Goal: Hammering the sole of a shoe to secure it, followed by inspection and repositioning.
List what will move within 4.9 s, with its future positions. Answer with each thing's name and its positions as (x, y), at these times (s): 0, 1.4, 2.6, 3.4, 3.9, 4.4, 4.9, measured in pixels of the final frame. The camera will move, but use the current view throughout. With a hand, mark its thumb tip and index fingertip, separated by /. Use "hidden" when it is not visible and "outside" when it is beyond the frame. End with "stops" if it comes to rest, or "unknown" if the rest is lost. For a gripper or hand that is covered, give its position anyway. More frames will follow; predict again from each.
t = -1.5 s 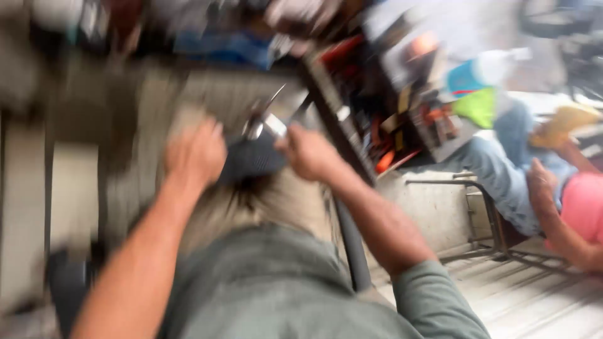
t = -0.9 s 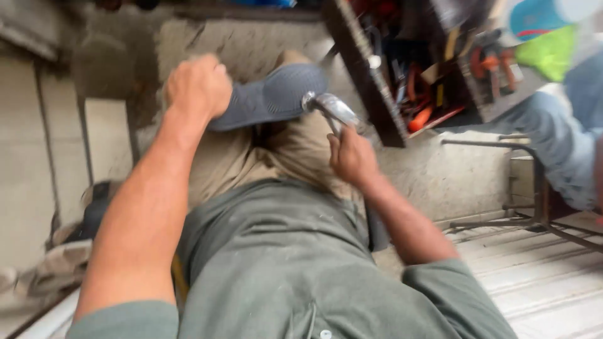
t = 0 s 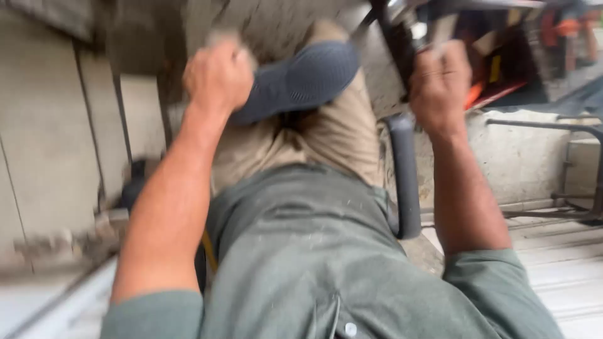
gray leather shoe with orange last: (281, 85) (286, 80) (293, 66) (276, 72) (275, 80) (280, 102) (292, 114)
steel cobbler's hammer: (435, 40) (316, 67) (285, 86) (456, 63) (455, 77) stops
left hand: (238, 55)/(232, 61) (267, 111)/(246, 62) (258, 95)/(238, 37) (250, 107)/(231, 52) (253, 106)/(262, 40) (266, 60)/(256, 67) (283, 70)/(274, 79)
right hand: (418, 58)/(421, 71) (330, 99)/(321, 113) (289, 108)/(290, 109) (459, 84)/(465, 86) (313, 136)/(318, 35) (311, 50)/(283, 59) (291, 46)/(283, 57)

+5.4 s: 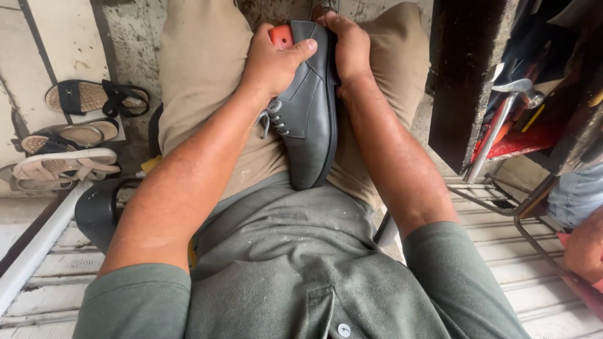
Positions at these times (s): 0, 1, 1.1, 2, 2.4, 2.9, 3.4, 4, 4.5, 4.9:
gray leather shoe with orange last: (307, 104) (311, 86) (304, 83) (306, 65) (292, 203) (317, 248) (374, 272) (370, 256) (345, 181) (331, 272)
left hand: (314, 42)/(289, 40) (305, 86)/(299, 65) (297, 84)/(293, 68) (268, 78)/(272, 59) (256, 161)/(267, 116) (311, 240)/(315, 175) (400, 260)/(422, 207) (421, 239)/(421, 198) (367, 131)/(343, 109) (258, 258)/(389, 205)
right hand: (331, 14)/(319, 21) (346, 103)/(342, 59) (337, 89)/(327, 60) (313, 114)/(332, 45) (320, 257)/(307, 180) (321, 305)/(324, 208) (403, 278)/(429, 219) (407, 252)/(441, 194) (334, 252)/(386, 164) (355, 291)/(353, 204)

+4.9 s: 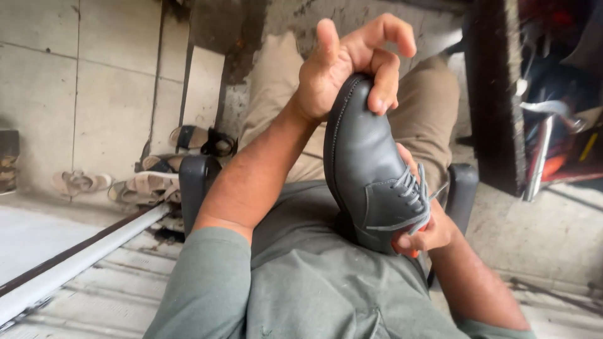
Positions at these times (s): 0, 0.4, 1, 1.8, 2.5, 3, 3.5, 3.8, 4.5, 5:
gray leather shoe with orange last: (369, 169) (361, 174) (369, 168) (379, 167) (377, 175) (387, 154) (359, 111) (347, 105) (353, 100) (363, 81)
left hand: (322, 24)/(408, 51) (389, 48)/(394, 58) (351, 104)/(375, 74) (383, 139)/(392, 73) (371, 23)/(440, 66) (389, 75)/(406, 57) (344, 81)/(345, 58) (326, 69)/(345, 66) (347, 70)/(344, 69) (369, 95)/(340, 56)
right hand: (396, 240)/(392, 150) (384, 240)/(387, 154) (389, 246)/(400, 153) (376, 244)/(413, 159) (390, 245)/(406, 152) (396, 218)/(402, 155) (378, 117)/(371, 101) (355, 100)/(358, 96) (360, 97)/(370, 88) (372, 137)/(396, 95)

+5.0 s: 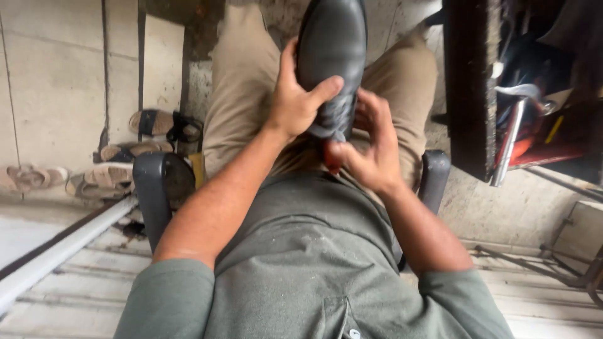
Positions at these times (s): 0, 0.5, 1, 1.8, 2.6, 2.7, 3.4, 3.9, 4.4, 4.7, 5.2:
gray leather shoe with orange last: (334, 73) (352, 121) (365, 94) (331, 73) (319, 93) (331, 95) (332, 120) (329, 129) (321, 131) (317, 127) (305, 145)
left hand: (340, 91)/(308, 43) (346, 138)/(336, 81) (356, 172)/(331, 102) (296, 115)/(313, 75) (291, 21)/(286, 15) (271, 15)/(295, 14) (298, 54)/(309, 39) (322, 68)/(323, 80) (345, 95)/(351, 57) (335, 79)/(343, 62) (373, 70)/(365, 78)
right hand: (344, 137)/(369, 90) (374, 108)/(387, 68) (391, 58)/(403, 42) (376, 181)/(343, 152) (332, 175)/(360, 119) (346, 172)/(383, 122) (339, 139)/(354, 90) (329, 142)/(355, 101) (310, 176)/(345, 124) (313, 175)/(344, 122) (304, 184)/(333, 134)

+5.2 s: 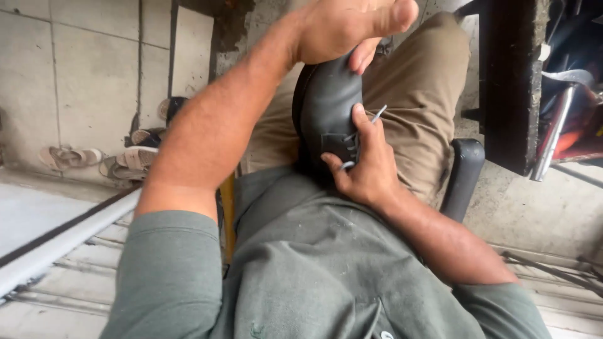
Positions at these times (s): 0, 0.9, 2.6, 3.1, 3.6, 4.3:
gray leather shoe with orange last: (330, 111) (361, 89) (361, 59) (348, 109) (396, 132) (452, 126)
left hand: (412, 15)/(399, 35) (345, 46)/(384, 58) (348, 62)/(331, 49) unknown
right hand: (326, 156)/(359, 104) (373, 85)/(391, 60) (358, 71)/(390, 48) (333, 126)/(355, 75) (455, 70)/(470, 35) outside/(536, 47)

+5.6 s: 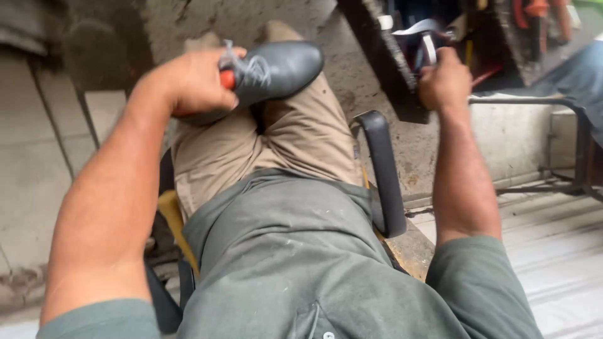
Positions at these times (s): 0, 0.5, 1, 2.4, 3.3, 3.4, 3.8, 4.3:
gray leather shoe with orange last: (256, 77) (256, 72) (255, 77) (264, 96) (254, 82) (252, 80) (256, 92) (256, 98)
steel cobbler's hammer: (429, 47) (352, 58) (368, 45) (370, 78) (373, 77) (332, 107) (366, 75) (382, 80)
left hand: (234, 106)/(244, 55) (237, 101)/(246, 57) (234, 101)/(241, 68) (257, 131)/(259, 83) unknown
right hand: (427, 70)/(436, 57) (365, 97)/(360, 59) (369, 86)/(361, 44) (376, 109)/(373, 80) (362, 118)/(364, 97) (348, 124)/(346, 108) (377, 106)/(374, 76) (372, 109)/(376, 83)

